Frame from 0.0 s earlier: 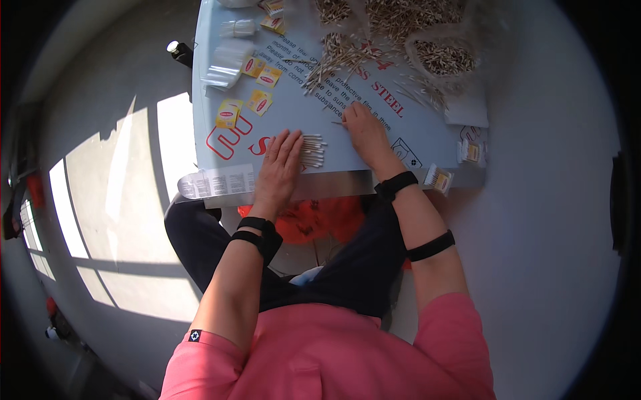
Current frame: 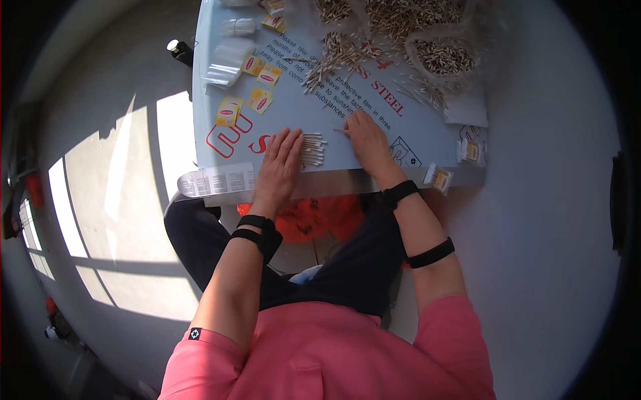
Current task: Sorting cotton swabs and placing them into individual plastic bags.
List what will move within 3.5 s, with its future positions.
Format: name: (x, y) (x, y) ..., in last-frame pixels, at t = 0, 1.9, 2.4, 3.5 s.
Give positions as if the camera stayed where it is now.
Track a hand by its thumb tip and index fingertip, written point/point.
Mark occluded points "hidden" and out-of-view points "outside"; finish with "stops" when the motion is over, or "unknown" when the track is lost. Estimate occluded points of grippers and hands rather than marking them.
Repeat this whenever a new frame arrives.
left hand: (297, 158)/(303, 134) (297, 161)/(303, 134) (279, 150)/(265, 126) (285, 145)/(280, 119)
right hand: (349, 133)/(351, 129) (317, 132)/(315, 130) (338, 137)/(340, 116) (320, 141)/(321, 118)

